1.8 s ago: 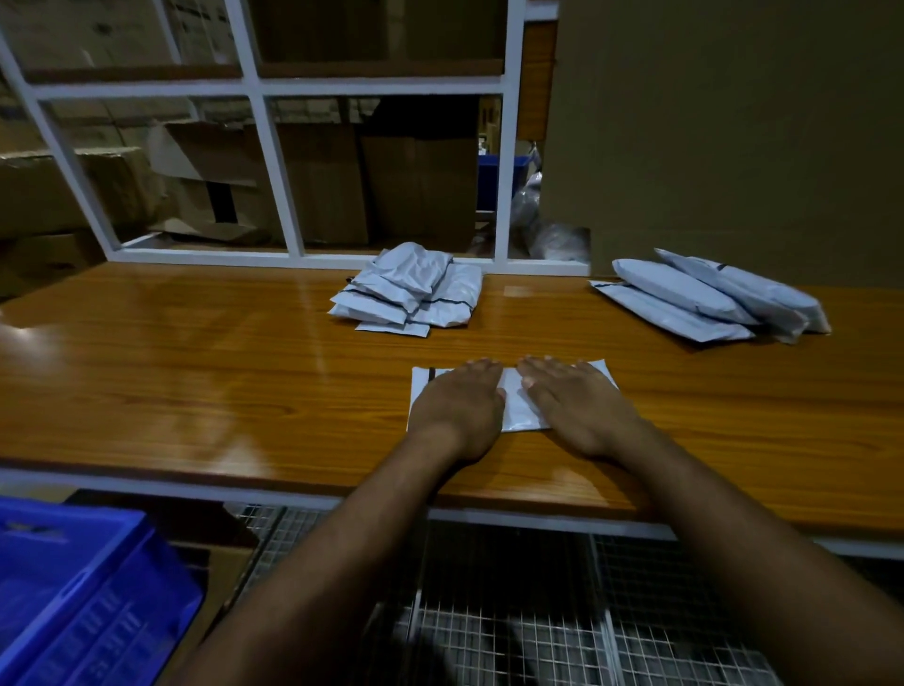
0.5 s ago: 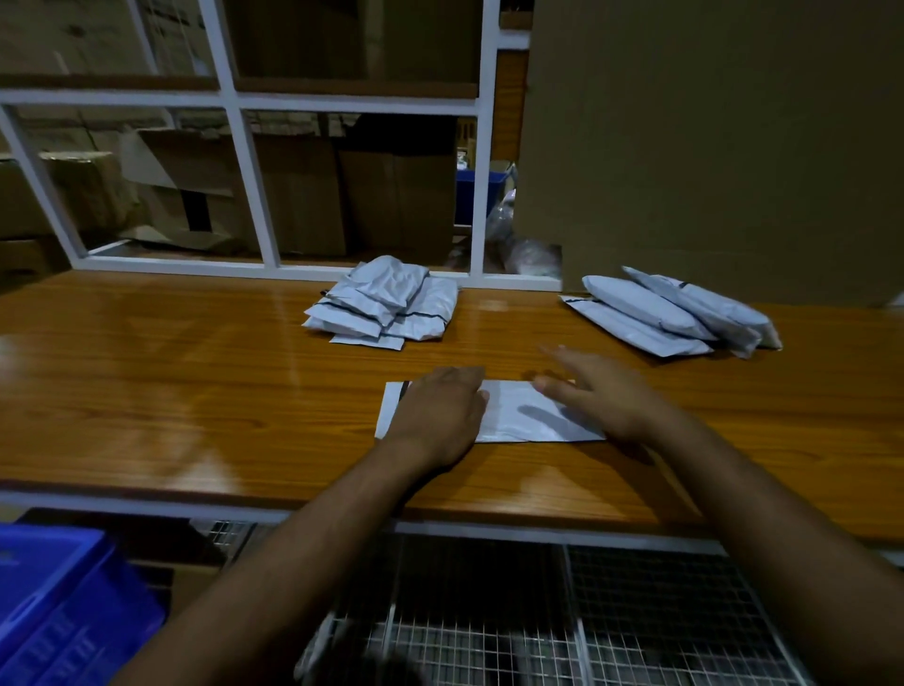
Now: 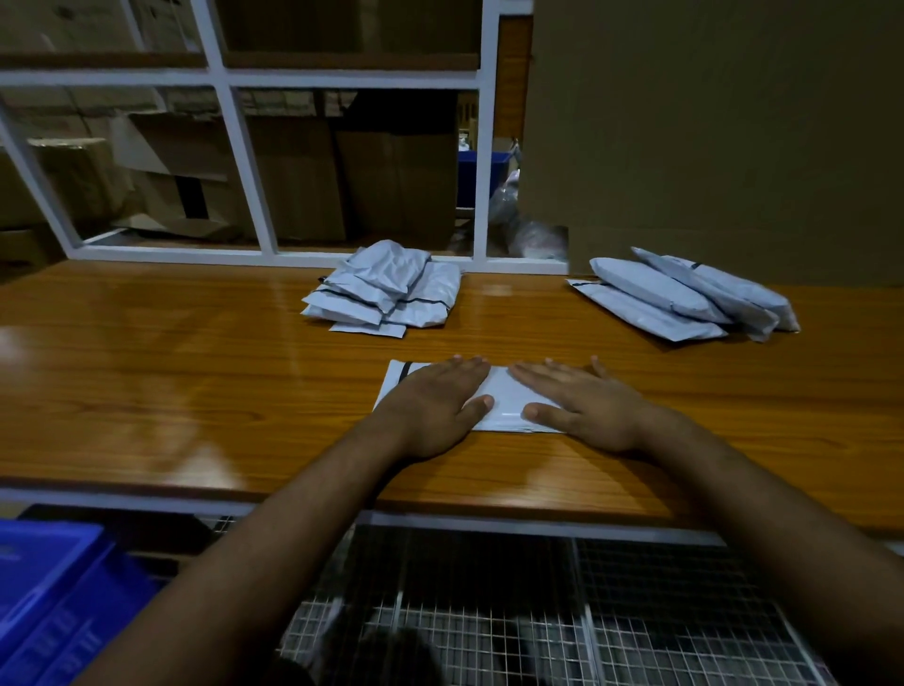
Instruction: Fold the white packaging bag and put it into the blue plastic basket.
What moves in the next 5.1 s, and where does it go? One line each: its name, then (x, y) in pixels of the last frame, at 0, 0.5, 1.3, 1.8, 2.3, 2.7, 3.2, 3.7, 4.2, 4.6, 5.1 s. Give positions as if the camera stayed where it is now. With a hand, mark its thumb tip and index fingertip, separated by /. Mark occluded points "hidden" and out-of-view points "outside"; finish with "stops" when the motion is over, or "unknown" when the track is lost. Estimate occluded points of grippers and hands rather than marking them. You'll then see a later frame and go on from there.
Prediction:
left hand: (487, 394)/(486, 355) (494, 376)/(491, 351) (509, 381)/(504, 352) (536, 399)/(530, 360) (543, 388)/(536, 360) (489, 386)/(480, 354) (462, 352)/(458, 332) (398, 385)/(400, 357) (383, 382)/(391, 353) (388, 390)/(395, 357) (389, 391)/(395, 358)
right hand: (526, 408)/(512, 364) (531, 363)/(528, 338) (564, 390)/(559, 355) (571, 424)/(558, 363) (549, 330)/(555, 320) (520, 381)/(517, 352) (482, 370)/(486, 353) (440, 367)/(443, 337) (409, 386)/(412, 355) (453, 378)/(456, 350) (564, 375)/(560, 354)

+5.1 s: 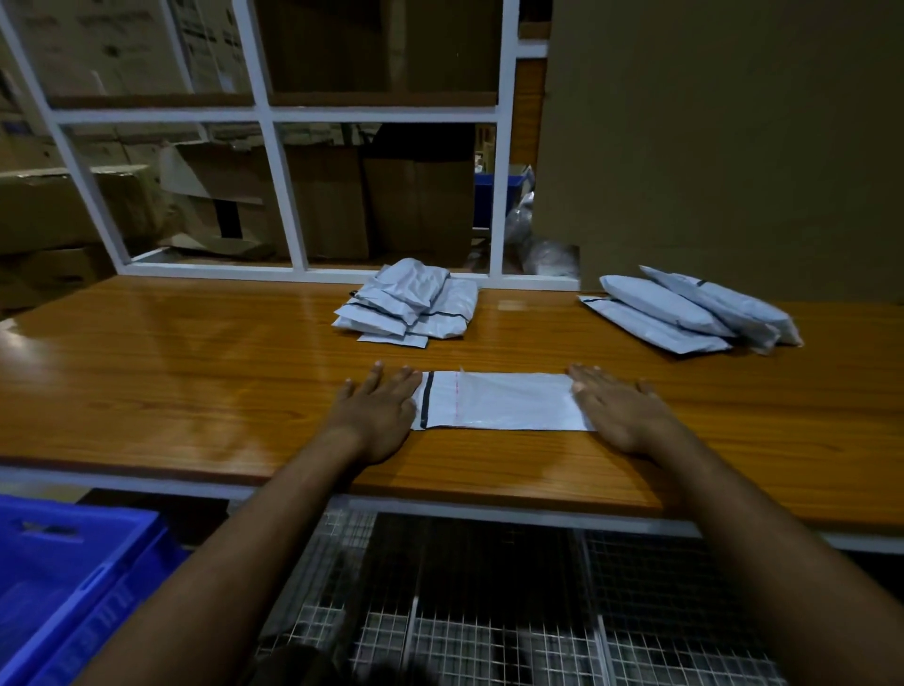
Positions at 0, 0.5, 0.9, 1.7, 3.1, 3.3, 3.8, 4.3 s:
white packaging bag with black stripe: (511, 400) (506, 419) (494, 390) (490, 408) (496, 408) (504, 408) (466, 426) (132, 499)
left hand: (415, 394)/(420, 365) (436, 381)/(409, 335) (401, 397)/(426, 379) (490, 400)/(469, 367) (452, 398)/(448, 369) (452, 399)/(428, 366) (457, 464)/(453, 404) (103, 506)/(150, 471)
right hand: (576, 382)/(572, 363) (557, 410)/(563, 353) (565, 407)/(560, 392) (519, 397)/(519, 371) (519, 419)/(523, 377) (567, 404)/(567, 376) (535, 427)/(557, 397) (274, 502)/(288, 425)

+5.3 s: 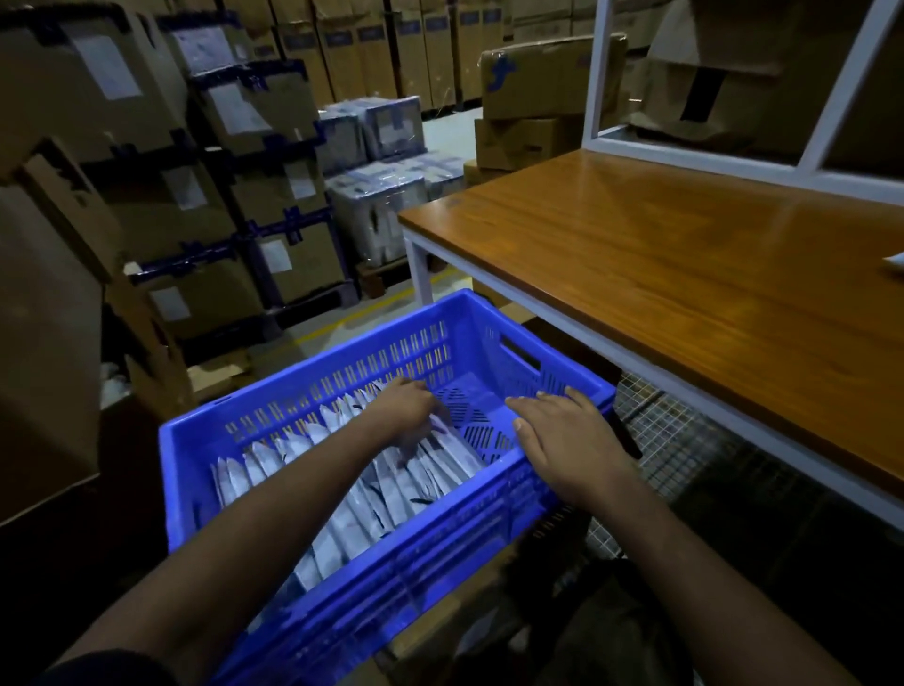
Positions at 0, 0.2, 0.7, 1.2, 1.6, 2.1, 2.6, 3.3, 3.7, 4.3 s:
left hand: (430, 427)/(448, 419) (477, 430)/(470, 418) (447, 435)/(429, 424) (468, 431)/(445, 417) (559, 352)/(538, 331) outside outside outside outside outside
right hand: (520, 420)/(508, 401) (521, 421)/(512, 408) (522, 422)/(511, 404) (514, 422)/(510, 399) (639, 380)/(642, 322) outside outside outside outside outside

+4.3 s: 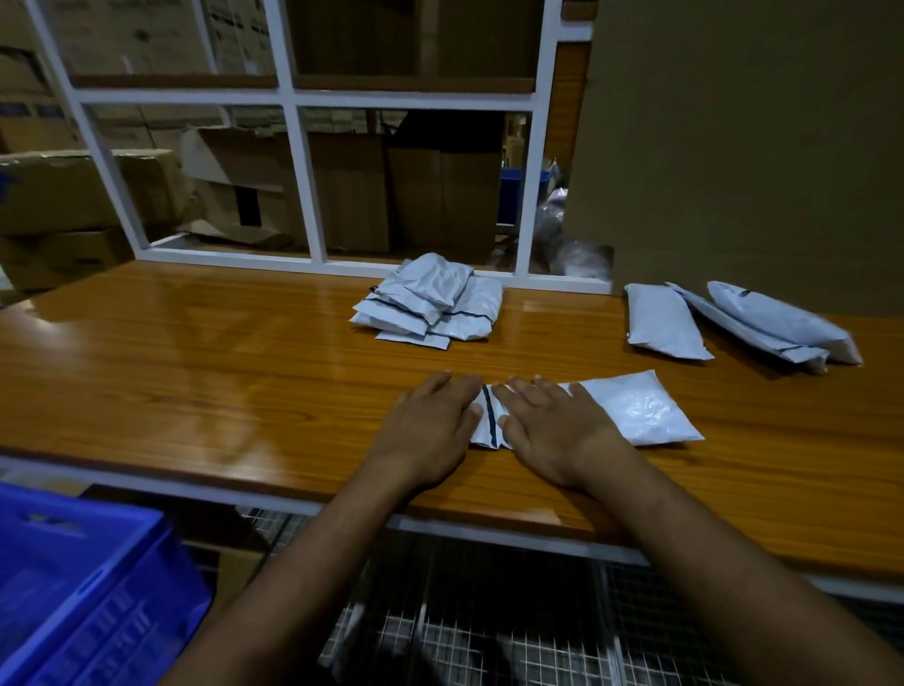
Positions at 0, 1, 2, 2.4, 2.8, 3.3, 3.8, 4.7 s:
white packaging bag with black stripe: (576, 412) (534, 412) (523, 422) stops
left hand: (478, 399)/(480, 371) (533, 402)/(528, 369) (509, 398)/(502, 369) (529, 396)/(524, 371) (535, 411)/(526, 375) (549, 411)/(550, 383) (551, 414)/(552, 383) (536, 406)/(530, 376)
right hand: (501, 415)/(495, 379) (546, 406)/(535, 376) (546, 410)/(540, 381) (543, 415)/(545, 379) (586, 450)/(579, 386) (575, 441)/(569, 384) (627, 422)/(617, 383) (555, 412)/(555, 381)

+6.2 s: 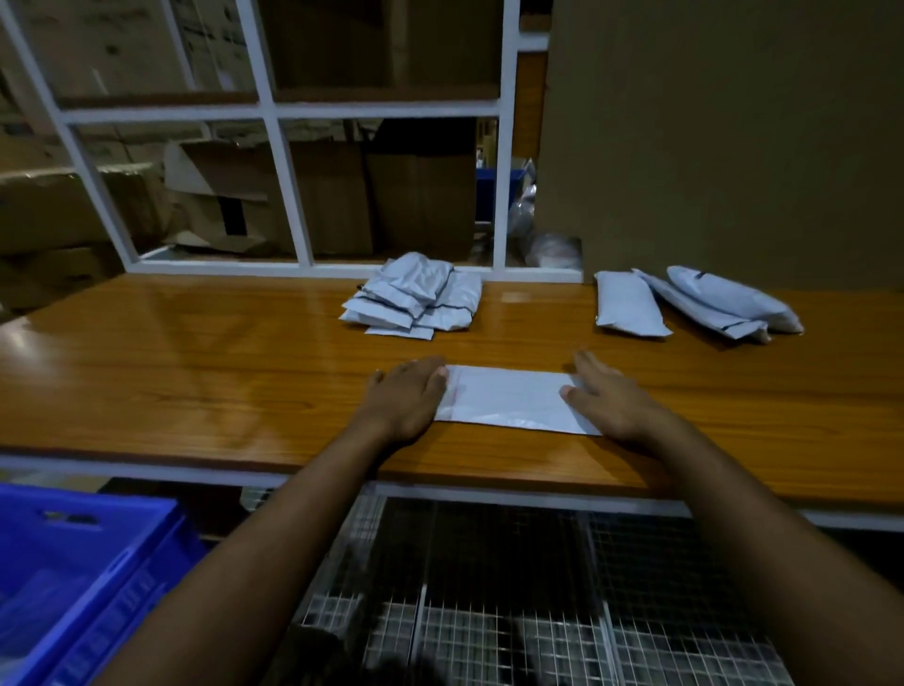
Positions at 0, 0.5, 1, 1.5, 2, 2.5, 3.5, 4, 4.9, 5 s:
white packaging bag with black stripe: (501, 397) (492, 342) (493, 395) (508, 396) (508, 395) (511, 396) (491, 396) (494, 394) outside outside
left hand: (443, 368)/(441, 355) (411, 345)/(391, 275) (400, 368)/(427, 357) (465, 383)/(468, 360) (467, 383)/(456, 356) (461, 390)/(462, 364) (461, 383)/(440, 356) (454, 387)/(436, 347) outside outside
right hand: (559, 381)/(569, 351) (575, 343)/(584, 329) (542, 355)/(546, 359) (487, 384)/(483, 360) (562, 374)/(561, 357) (565, 431)/(554, 370) (525, 376)/(529, 355) (544, 383)/(555, 359) (142, 478)/(138, 438) (66, 516)/(70, 471)

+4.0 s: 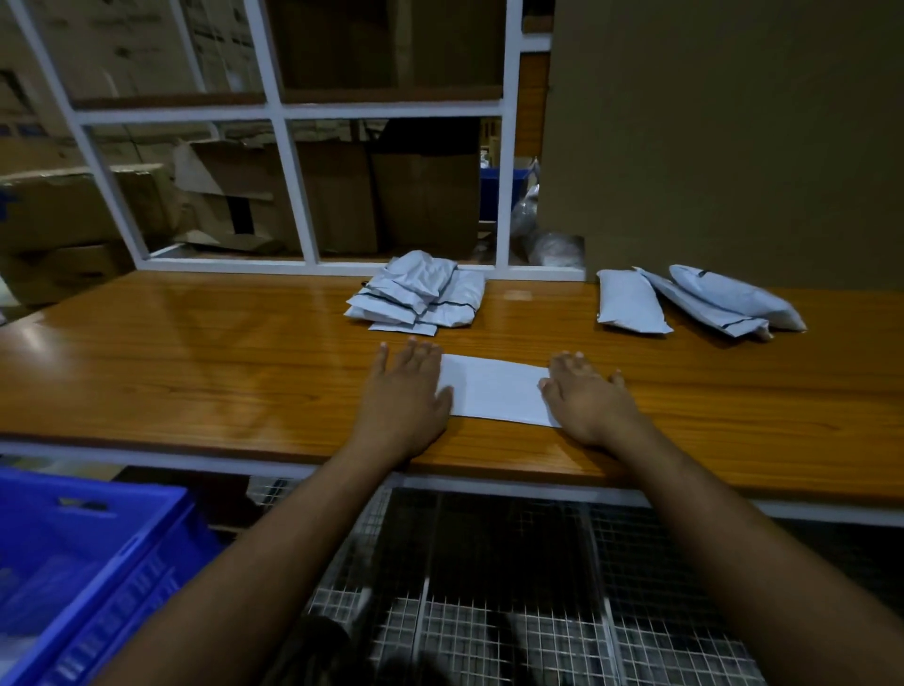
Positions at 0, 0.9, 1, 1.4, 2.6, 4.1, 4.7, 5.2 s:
white packaging bag with black stripe: (494, 389) (2, 537) outside outside outside hidden hidden hidden
puffy white packaging bag: (630, 301) (630, 301) (630, 301) (630, 301) (630, 301) (630, 301) (568, 336) (548, 371)
left hand: (455, 381)/(438, 342) outside outside outside/(10, 602) (36, 618)/(29, 598) (491, 343)/(486, 303) (468, 335)/(460, 300) (471, 371)/(468, 349)
right hand: (544, 378)/(555, 355) (152, 463)/(149, 426) (81, 498)/(84, 457) (11, 609)/(53, 546) (21, 608)/(44, 544) (605, 349)/(622, 310) (608, 346)/(613, 360) (543, 347)/(538, 338)

